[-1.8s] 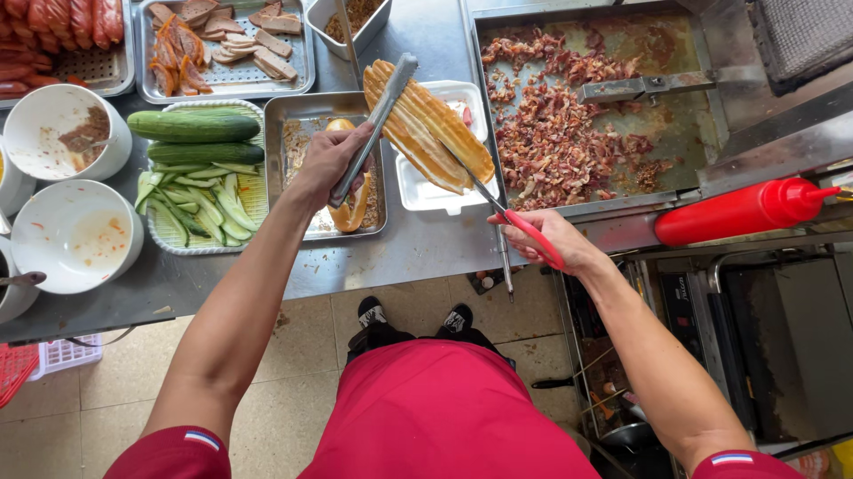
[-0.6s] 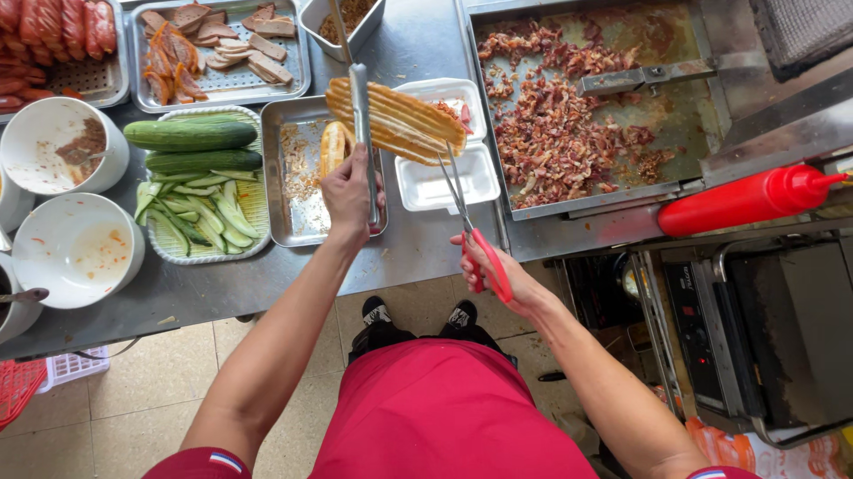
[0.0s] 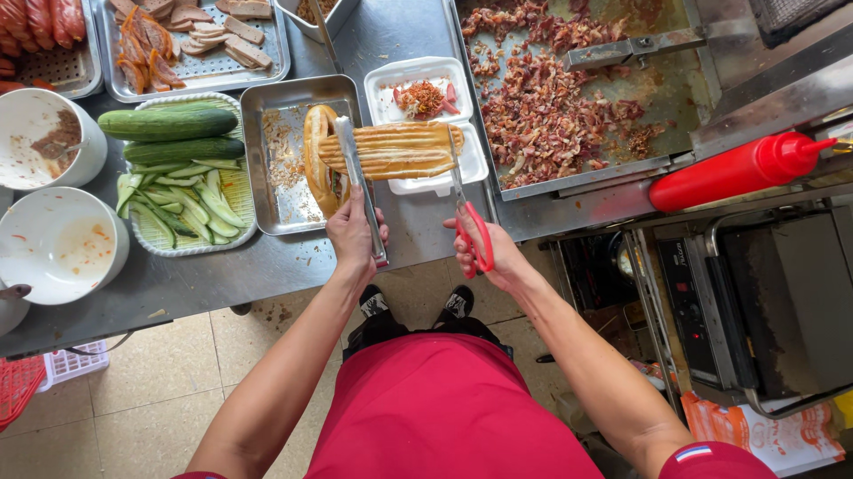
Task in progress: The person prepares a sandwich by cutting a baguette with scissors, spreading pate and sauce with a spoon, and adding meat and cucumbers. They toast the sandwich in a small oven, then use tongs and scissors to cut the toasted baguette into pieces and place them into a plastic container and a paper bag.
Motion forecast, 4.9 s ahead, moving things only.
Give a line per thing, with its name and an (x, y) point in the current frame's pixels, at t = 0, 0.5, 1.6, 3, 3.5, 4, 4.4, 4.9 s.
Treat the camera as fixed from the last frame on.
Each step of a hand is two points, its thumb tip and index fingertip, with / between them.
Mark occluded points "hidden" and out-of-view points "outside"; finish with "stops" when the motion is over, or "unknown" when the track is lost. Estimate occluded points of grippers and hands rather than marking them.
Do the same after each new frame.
metal tongs: (359, 184) (350, 189) (368, 187) (380, 187) (365, 192) (374, 194) (363, 191) (390, 198)
red-handled scissors: (462, 204) (470, 214) (456, 205) (455, 212) (452, 204) (442, 212) stops
flat toasted ridged sandwich: (393, 150) (382, 153) (396, 149) (398, 150) (383, 156) (388, 158) (374, 154) (408, 164)
left hand: (355, 185)/(373, 204) (347, 188)/(361, 206) (363, 186)/(379, 200) (376, 183)/(392, 199) (362, 189)/(377, 206) (371, 191)/(386, 212) (359, 186)/(374, 209) (385, 192)/(398, 208)
right hand: (467, 210)/(447, 224) (470, 221)/(454, 236) (459, 217)/(443, 234) (455, 219)/(443, 239) (450, 212)/(442, 233) (442, 217)/(432, 240) (440, 221)/(429, 244) (440, 215)/(427, 233)

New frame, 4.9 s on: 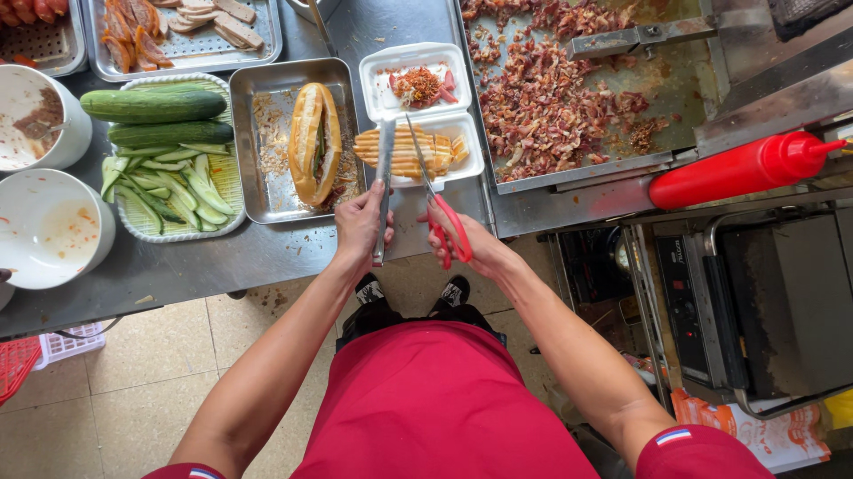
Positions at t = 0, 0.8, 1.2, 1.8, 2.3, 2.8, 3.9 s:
metal tongs: (382, 186) (374, 158) (382, 157) (380, 150) (409, 160) (401, 172) (400, 180)
red-handled scissors: (432, 197) (475, 206) (470, 196) (470, 206) (460, 200) (456, 207) (433, 199)
flat toasted ridged sandwich: (403, 152) (413, 148) (418, 150) (414, 140) (426, 135) (421, 146) (422, 151)
left hand: (377, 180)/(391, 197) (371, 156)/(383, 171) (382, 153)/(389, 170) (373, 145)/(382, 169) (405, 157)/(424, 177) (395, 163)/(415, 184) (399, 177)/(418, 207)
right hand: (433, 206)/(420, 224) (474, 216)/(465, 229) (464, 213)/(473, 228) (469, 221)/(461, 229) (456, 211)/(444, 225) (453, 217)/(441, 232) (432, 207)/(423, 229)

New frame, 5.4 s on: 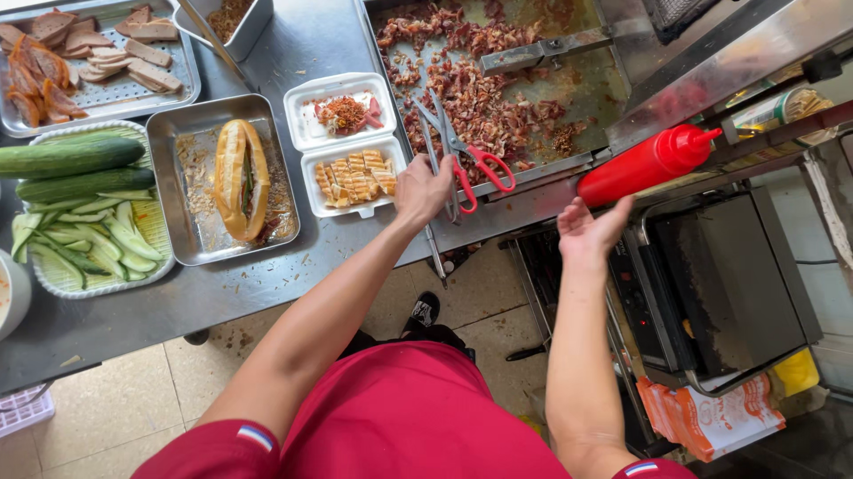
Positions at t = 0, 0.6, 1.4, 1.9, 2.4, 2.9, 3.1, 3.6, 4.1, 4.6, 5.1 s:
metal tongs: (441, 160) (471, 151) (471, 151) (471, 151) (471, 151) (471, 151) (471, 151) (471, 151) (509, 158) (597, 354) (618, 306)
red squeeze bottle: (645, 164) (521, 147) (448, 138) (489, 132) (535, 170) (600, 174) (635, 165) (665, 177) (614, 178) stops
left hand: (453, 157)/(436, 172) (329, 201)/(335, 217) (333, 213)/(337, 210) (337, 212)/(340, 208) (335, 195)/(335, 188) (628, 209)/(606, 154) (666, 197)/(651, 146) (682, 205)/(668, 141) (546, 193)/(540, 183) (603, 348)/(599, 346) (587, 310)/(587, 311)
right hand: (635, 193)/(602, 193) (523, 157)/(532, 133) (392, 156)/(410, 127) (433, 148)/(455, 123) (521, 162)/(520, 159) (627, 215)/(571, 195) (623, 246)/(592, 231) (510, 189)/(519, 182) (510, 217)/(522, 203) (587, 376)/(597, 371) (614, 314)/(619, 311)

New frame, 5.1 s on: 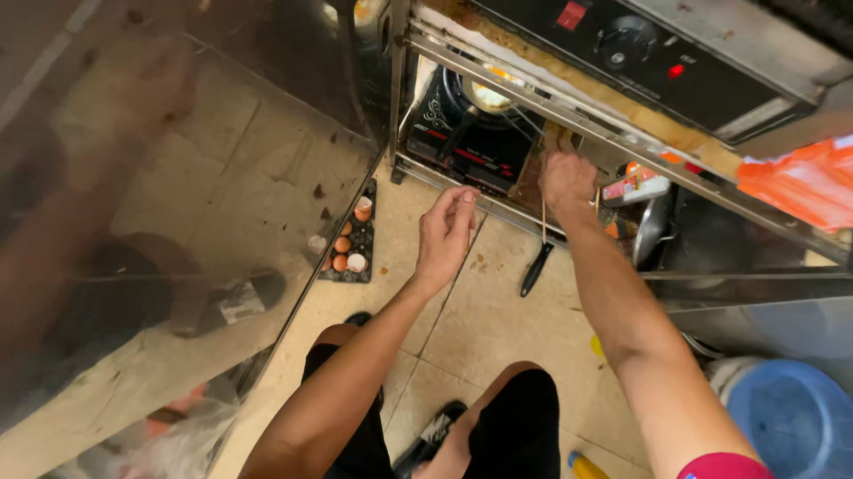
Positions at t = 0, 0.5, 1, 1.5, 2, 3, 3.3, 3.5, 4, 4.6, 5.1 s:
metal tongs: (544, 140) (530, 101) (569, 95) (556, 123) (551, 109) (286, 332) outside outside outside outside outside
filled baguette sandwich: outside outside outside outside outside outside outside outside outside outside (298, 388)
fried egg: (490, 90) (509, 66) (520, 64) (515, 84) (509, 78) (492, 109) (488, 117) stops
left hand: (471, 196)/(479, 195) (458, 118)/(467, 112) (504, 138)/(509, 140) (518, 138)/(522, 146) (522, 139)/(525, 149) outside outside outside outside unknown
right hand: (547, 156)/(552, 145) (544, 112)/(543, 106) (576, 111)/(573, 109) (564, 134)/(558, 134) (553, 129)/(559, 121) (348, 394)/(330, 384) outside outside outside outside outside

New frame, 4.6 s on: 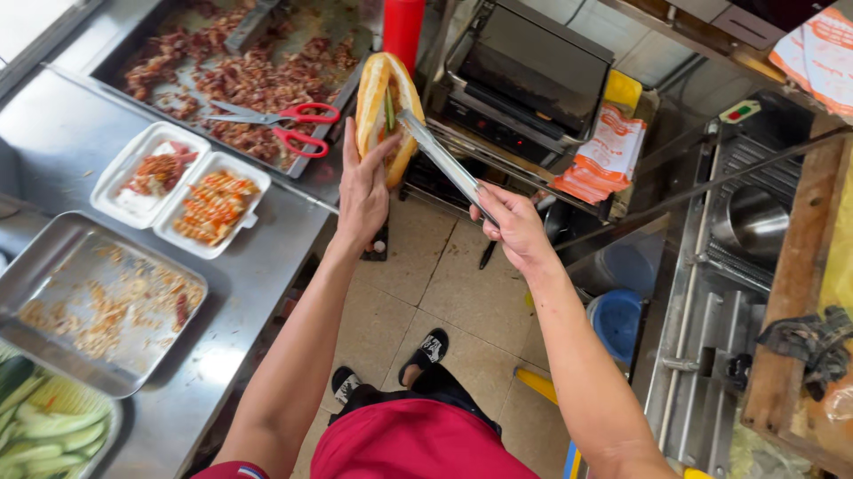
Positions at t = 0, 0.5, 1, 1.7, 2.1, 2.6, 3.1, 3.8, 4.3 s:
metal tongs: (448, 165) (541, 183) (522, 189) (516, 144) (497, 174) (503, 168) (502, 134) (518, 122) (503, 132)
filled baguette sandwich: (389, 117) (514, 126) (481, 162) (486, 132) (485, 126) (483, 131) (479, 136) (476, 134) (484, 127)
fried egg: (489, 130) (489, 130) (489, 130) (489, 130) (489, 130) (489, 130) (488, 126) (489, 118) (471, 131)
left hand: (380, 159)/(388, 127) (510, 166)/(488, 127) (481, 186)/(464, 163) (487, 150)/(468, 129) (486, 142)/(469, 122) (484, 142)/(465, 124) (481, 151)/(462, 134) (479, 152)/(464, 126) (484, 150)/(467, 123)
right hand: (482, 192)/(467, 183) (568, 205)/(553, 202) (531, 200)/(528, 197) (518, 154)/(522, 148) (502, 183)/(505, 175) (509, 177)/(511, 172) (509, 138)/(510, 138) (522, 124)/(524, 121) (509, 136)/(510, 131)

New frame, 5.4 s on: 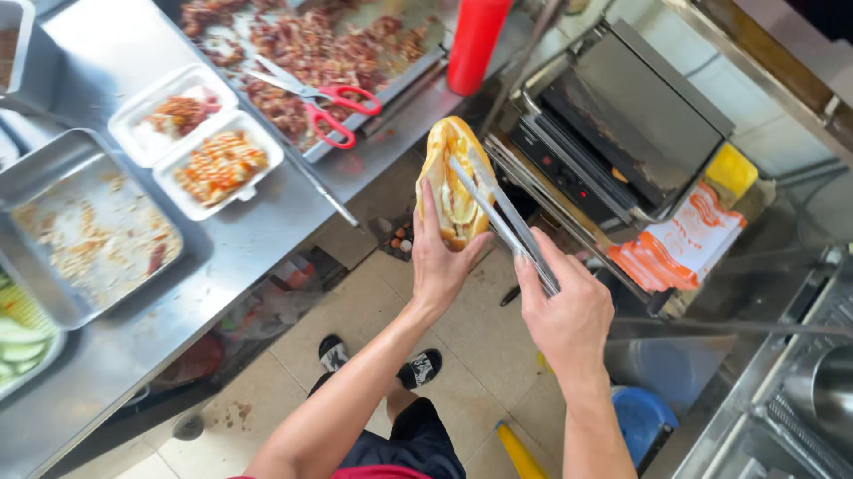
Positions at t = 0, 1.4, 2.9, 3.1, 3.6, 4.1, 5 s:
metal tongs: (507, 224) outside (19, 332) stops
filled baguette sandwich: (454, 182) outside outside outside outside outside outside
fried egg: (460, 190) outside outside outside outside outside outside
left hand: (488, 238)/(420, 180) outside outside outside outside outside outside
right hand: (520, 260)/(536, 231) (11, 361)/outside outside outside outside outside (13, 323)/(22, 289)

